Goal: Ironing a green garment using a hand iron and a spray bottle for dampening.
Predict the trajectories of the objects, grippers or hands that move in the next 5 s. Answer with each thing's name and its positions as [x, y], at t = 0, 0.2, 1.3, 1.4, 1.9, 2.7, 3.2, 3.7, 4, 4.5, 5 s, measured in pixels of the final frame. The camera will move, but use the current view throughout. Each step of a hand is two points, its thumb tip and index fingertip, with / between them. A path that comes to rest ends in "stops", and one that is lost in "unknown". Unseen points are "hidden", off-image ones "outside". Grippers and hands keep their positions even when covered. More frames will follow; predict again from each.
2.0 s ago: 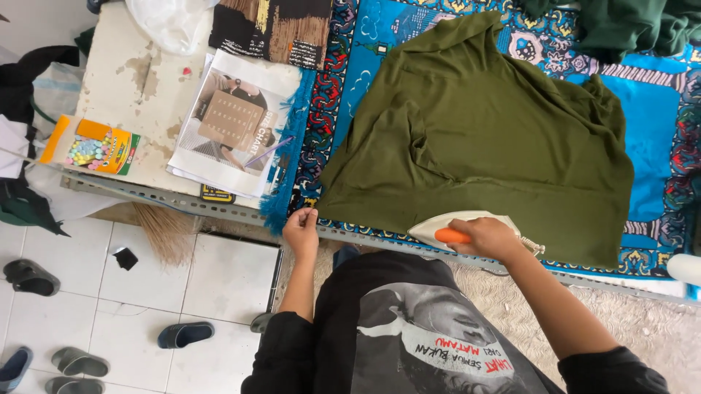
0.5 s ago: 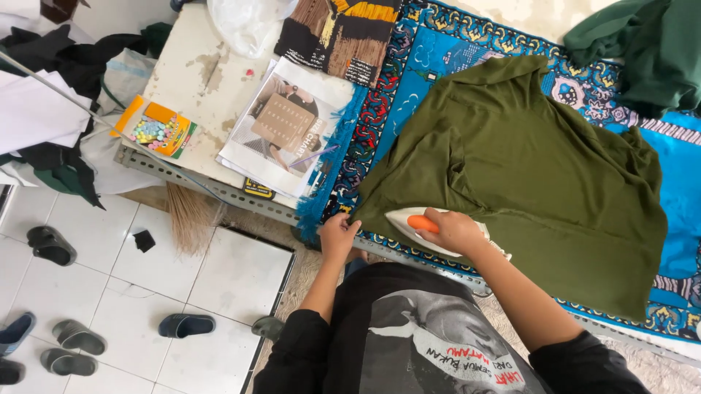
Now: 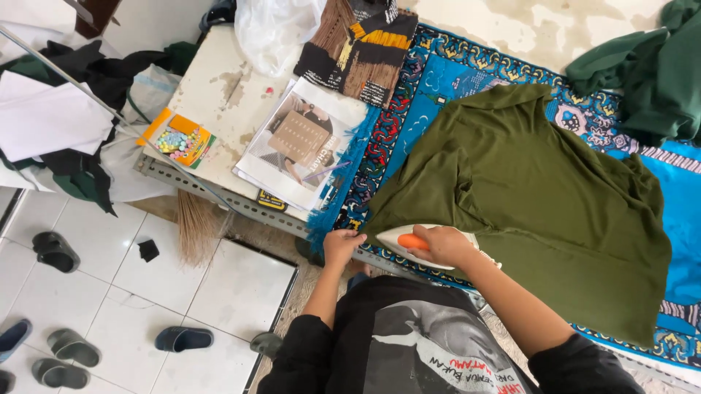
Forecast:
white and orange clothes iron: [423, 244] [423, 241] [445, 249] [459, 245] [498, 258] [461, 263] [466, 261] [474, 291] [494, 313] [430, 274] [386, 262]
right hand: [411, 251]/[419, 237] [409, 250]/[418, 236] [441, 246]/[447, 234] [458, 240]/[463, 228] [493, 261]/[503, 250] [449, 270]/[454, 255] [454, 265]/[464, 253] [464, 304]/[469, 287] [490, 311]/[502, 305] [432, 267]/[441, 269] [381, 256]/[394, 263]

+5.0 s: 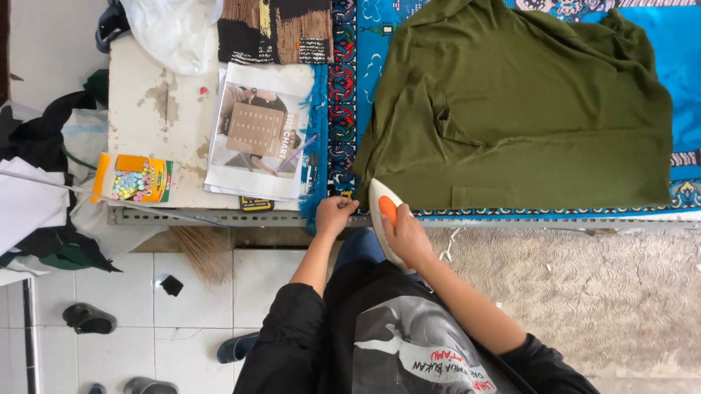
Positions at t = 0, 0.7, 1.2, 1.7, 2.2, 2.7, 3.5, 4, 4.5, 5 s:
white and orange clothes iron: [390, 221] [376, 216] [405, 218] [405, 222] [386, 234] [453, 275] [642, 311] outside outside outside
olive green shirt: [515, 112] [515, 123] [510, 123] [512, 121] [507, 122] [510, 128] [514, 115] stops
left hand: [356, 205]/[354, 203] [349, 205]/[352, 205] [348, 208]/[351, 208] [349, 208]/[353, 208] [348, 206]/[351, 205] [348, 204]/[350, 203] [363, 190]/[354, 191] [357, 199]/[332, 190] [473, 196]/[454, 175] [451, 202]/[427, 186]
right hand: [383, 218]/[398, 219] [370, 213]/[382, 221] [408, 207]/[415, 216] [402, 210]/[411, 221] [383, 232]/[395, 233] [458, 268]/[464, 276] [641, 324]/[648, 330] outside outside outside

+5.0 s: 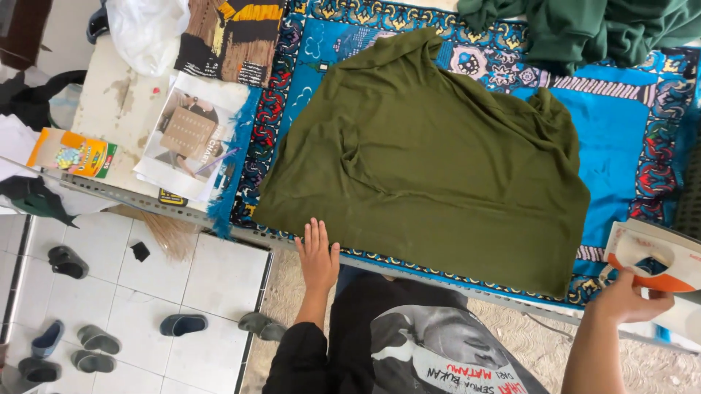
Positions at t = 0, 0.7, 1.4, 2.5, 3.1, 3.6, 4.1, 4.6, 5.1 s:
olive green shirt: [427, 173] [425, 164] [429, 158] [422, 163] stops
left hand: [337, 243]/[321, 222] [322, 123]/[314, 111] [333, 128]/[320, 110] [298, 197]/[294, 194] [303, 168]/[295, 168] [300, 164]/[294, 164] [327, 202]/[320, 175] [268, 218]/[253, 213] [264, 212]/[269, 213]
right hand: [630, 270]/[659, 281] [341, 177]/[350, 153] [394, 149]/[388, 128] [353, 224]/[358, 218] [392, 185]/[394, 185] [381, 182]/[387, 184] [343, 213]/[356, 183] [529, 286]/[555, 293] [543, 287]/[560, 292]

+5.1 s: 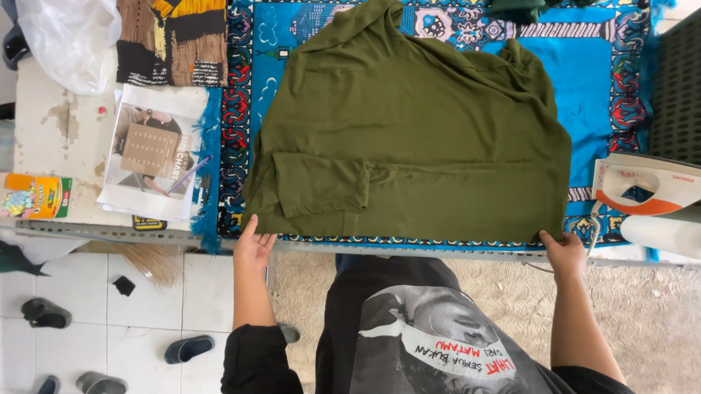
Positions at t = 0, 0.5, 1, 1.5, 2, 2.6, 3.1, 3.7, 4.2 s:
olive green shirt: [411, 137] [408, 126] [400, 124] [410, 139] [405, 139] [408, 137] stops
left hand: [253, 216]/[258, 216] [236, 200]/[241, 208] [235, 201]/[234, 212] [250, 222]/[250, 226] [248, 232]/[248, 235] [247, 227]/[245, 232] [367, 237]/[363, 213] [368, 239]/[363, 214] [371, 241]/[365, 213]
right hand: [543, 234]/[559, 236] [590, 202]/[607, 191] [588, 199]/[586, 194] [560, 239]/[575, 234] [553, 244]/[565, 238] [509, 238]/[533, 220] [513, 238]/[540, 219] [514, 230]/[539, 209] [517, 225]/[535, 202]

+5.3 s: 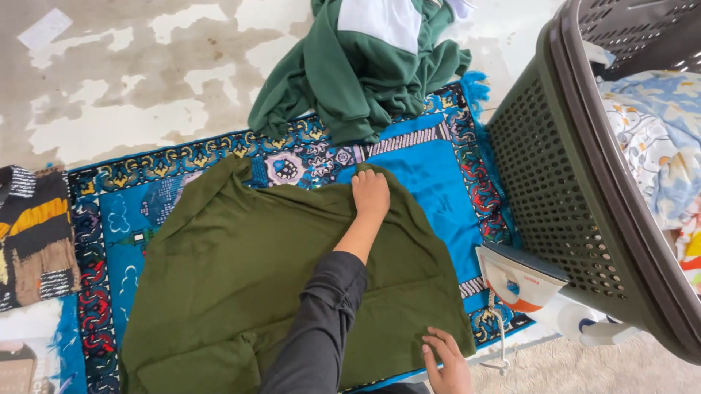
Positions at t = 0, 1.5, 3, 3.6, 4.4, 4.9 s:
olive green shirt: [296, 279] [288, 303] [309, 283] [295, 276] [295, 262] [290, 258]
left hand: [380, 189]/[380, 188] [378, 278]/[390, 283] [425, 153]/[424, 142] [208, 199]/[163, 189] [142, 192]/[149, 194] [181, 168]/[184, 163]
right hand: [426, 346]/[423, 339] [380, 251]/[368, 230] [437, 281]/[445, 284] [404, 213]/[417, 191] [423, 140]/[419, 139] [401, 145]/[403, 140]

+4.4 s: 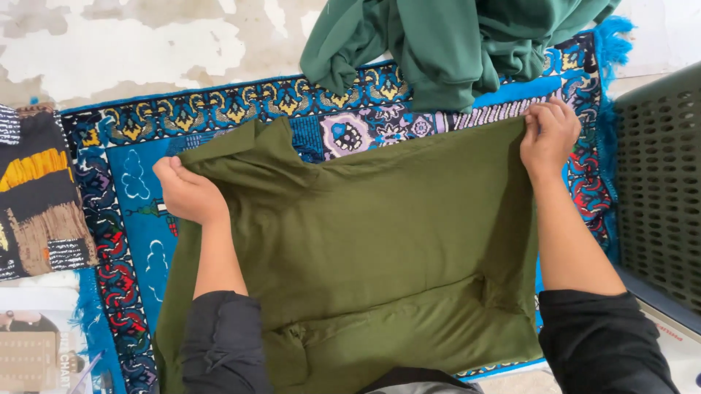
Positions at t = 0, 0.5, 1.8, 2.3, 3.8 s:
olive green shirt: [356, 257] [354, 257] [353, 268] [353, 268] [349, 234]
left hand: [170, 161]/[177, 160] [226, 139]/[227, 130] [354, 197]/[346, 180] [382, 387]/[380, 368] outside
right hand: [534, 115]/[528, 113] [509, 123]/[513, 115] [483, 285]/[489, 279] [498, 318]/[519, 298] [515, 376]/[508, 358]

